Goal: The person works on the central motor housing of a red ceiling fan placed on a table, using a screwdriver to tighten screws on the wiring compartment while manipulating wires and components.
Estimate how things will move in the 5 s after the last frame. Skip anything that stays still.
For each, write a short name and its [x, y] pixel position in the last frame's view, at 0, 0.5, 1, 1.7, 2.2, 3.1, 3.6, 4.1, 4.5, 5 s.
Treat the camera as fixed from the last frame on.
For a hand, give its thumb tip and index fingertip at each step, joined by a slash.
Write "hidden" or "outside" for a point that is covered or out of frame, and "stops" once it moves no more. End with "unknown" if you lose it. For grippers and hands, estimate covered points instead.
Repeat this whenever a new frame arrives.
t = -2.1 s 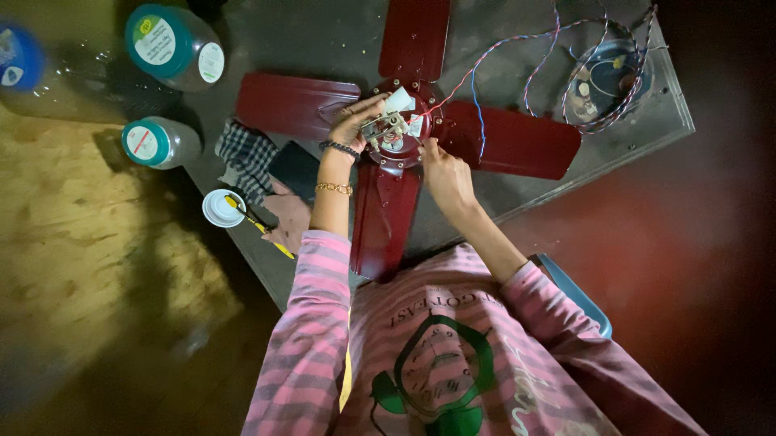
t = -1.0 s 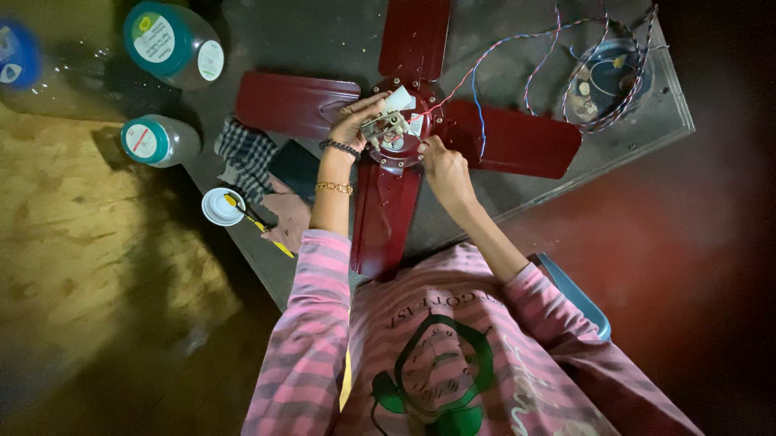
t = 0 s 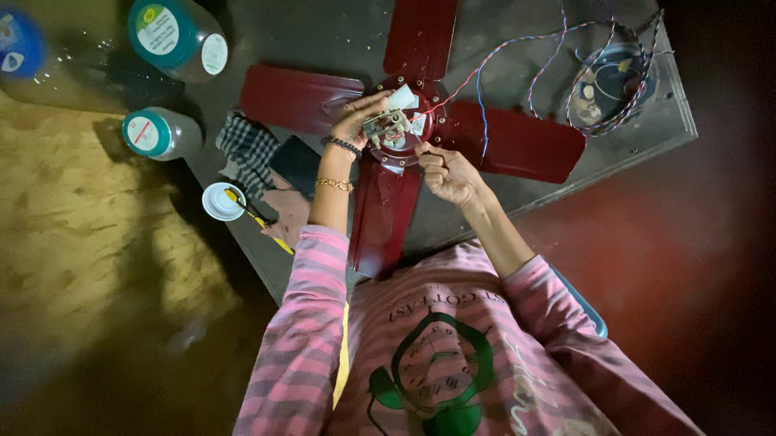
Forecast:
left hand: [383, 105]/[387, 94] [381, 103]/[384, 92] [381, 102]/[386, 91] [381, 103]/[385, 92] [381, 102]/[385, 91] [382, 101]/[385, 91] [382, 101]/[385, 90] [383, 100]/[385, 89] [385, 100]/[389, 90] [363, 147]/[363, 133]
right hand: [427, 143]/[427, 147] [420, 139]/[423, 139] [421, 139]/[422, 140] [422, 138]/[423, 143] [421, 137]/[421, 141] [414, 150]/[417, 148] [425, 145]/[432, 142] [417, 141]/[413, 152] [434, 151]/[423, 165] [486, 152]/[472, 134]

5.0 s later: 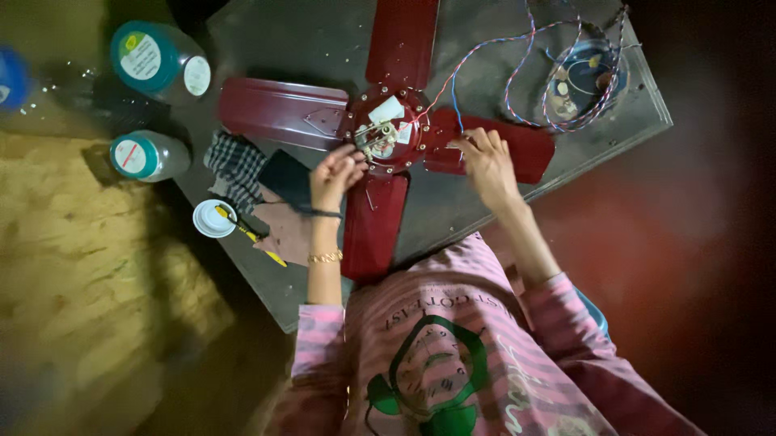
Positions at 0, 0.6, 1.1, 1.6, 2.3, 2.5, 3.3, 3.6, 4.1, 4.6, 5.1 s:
red four-blade ceiling fan: [388, 130] [400, 122] [404, 122] [404, 130] stops
small thin screwdriver: hidden hidden hidden [450, 152] [437, 149] [437, 149] [432, 146] [429, 144] [430, 144] [431, 140] [442, 137]
twisted red, blue and white wire: [455, 74] [480, 90] [467, 71] [478, 70] stops
left hand: [351, 161]/[351, 148] [405, 139]/[409, 132] [416, 136]/[414, 131] [405, 148]/[409, 141] [404, 148]/[411, 147] [404, 148]/[413, 137] [406, 152]/[416, 139] [405, 153]/[414, 136] [406, 147]/[414, 132] [407, 145]/[411, 132] [416, 141]/[413, 132]
right hand: [469, 160]/[454, 144] [440, 138]/[443, 126] [458, 98]/[461, 81] [463, 156]/[456, 152] [445, 154]/[439, 147] [444, 156]/[440, 148] [440, 154]/[433, 146] [437, 159]/[434, 145] [434, 154]/[431, 153] [440, 155]/[433, 131] [451, 145]/[442, 138]

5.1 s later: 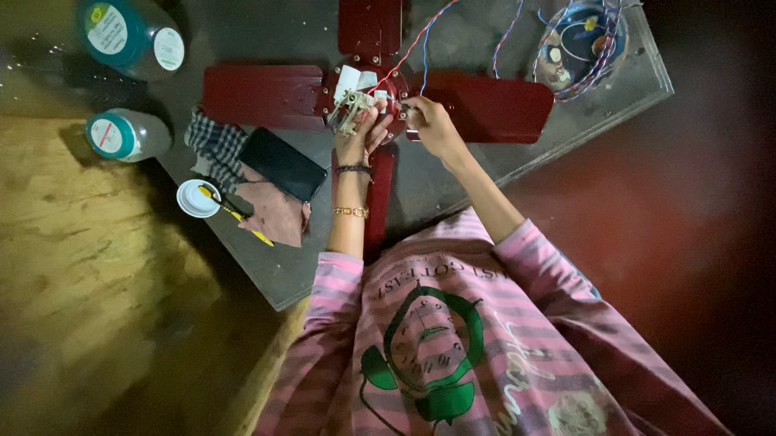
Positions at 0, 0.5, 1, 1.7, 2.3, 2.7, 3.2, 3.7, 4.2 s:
small thin screwdriver: [403, 105] [402, 117] [398, 116] [399, 116] [394, 103] [397, 102] [399, 112] [394, 125] [395, 118]
left hand: [373, 111]/[372, 101] [371, 114]/[368, 110] [375, 114]/[371, 107] [379, 112]/[377, 107] [375, 111]/[373, 104] [348, 126]/[333, 109] [375, 125]/[340, 85] [371, 111]/[342, 78] [374, 114]/[347, 78]
right hand: [412, 114]/[402, 107] [405, 122]/[404, 118] [406, 121]/[402, 119] [406, 118]/[403, 117] [399, 105]/[398, 101] [403, 108]/[402, 101] [405, 113]/[402, 106] [398, 123]/[392, 135] [399, 128]/[402, 125]

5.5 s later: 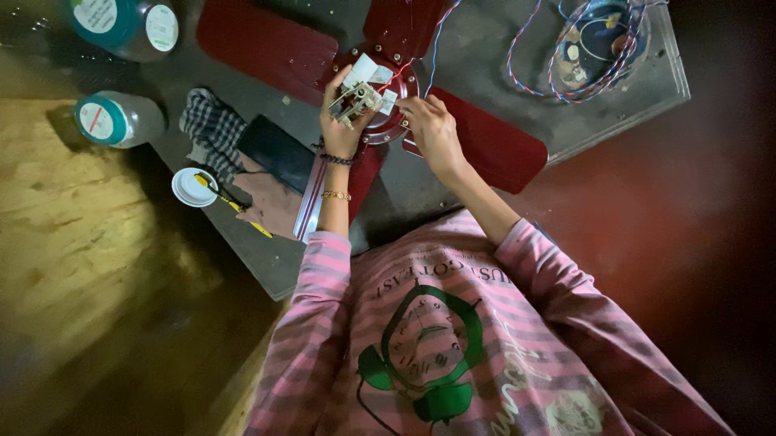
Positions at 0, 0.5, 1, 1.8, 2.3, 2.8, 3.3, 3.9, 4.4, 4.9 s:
small thin screwdriver: [398, 107] [393, 103] [414, 114] [406, 114] [401, 106] [399, 107] [415, 119] [410, 125] [408, 113] [406, 112]
right hand: [406, 113]/[401, 103] [415, 108]/[401, 99] [420, 123]/[413, 102] [410, 118]/[407, 111] [406, 114]/[403, 99] [410, 131]/[399, 109] [429, 118]/[423, 120] [428, 127]/[419, 127] [421, 126]/[416, 113] [413, 119]/[404, 118]

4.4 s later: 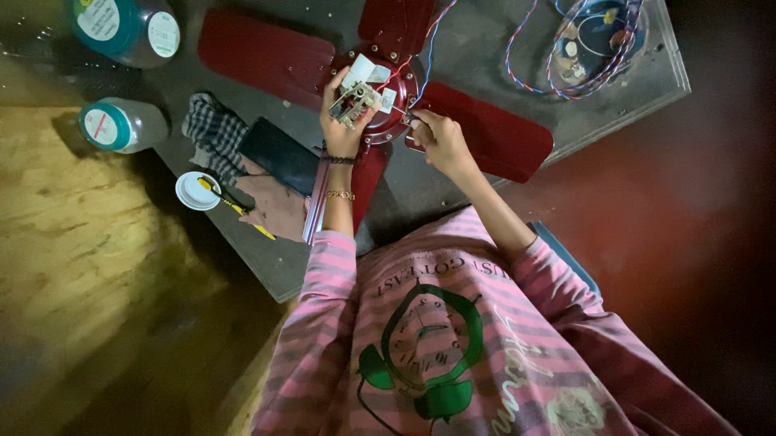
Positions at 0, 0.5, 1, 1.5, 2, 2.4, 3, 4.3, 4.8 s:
right hand: [418, 127]/[413, 114] [410, 120]/[401, 119] [412, 112]/[401, 127] [406, 112]/[401, 113] [414, 124]/[403, 100] [406, 116]/[404, 101] [407, 109]/[395, 124] [394, 127]/[395, 120] [409, 115]/[404, 130]

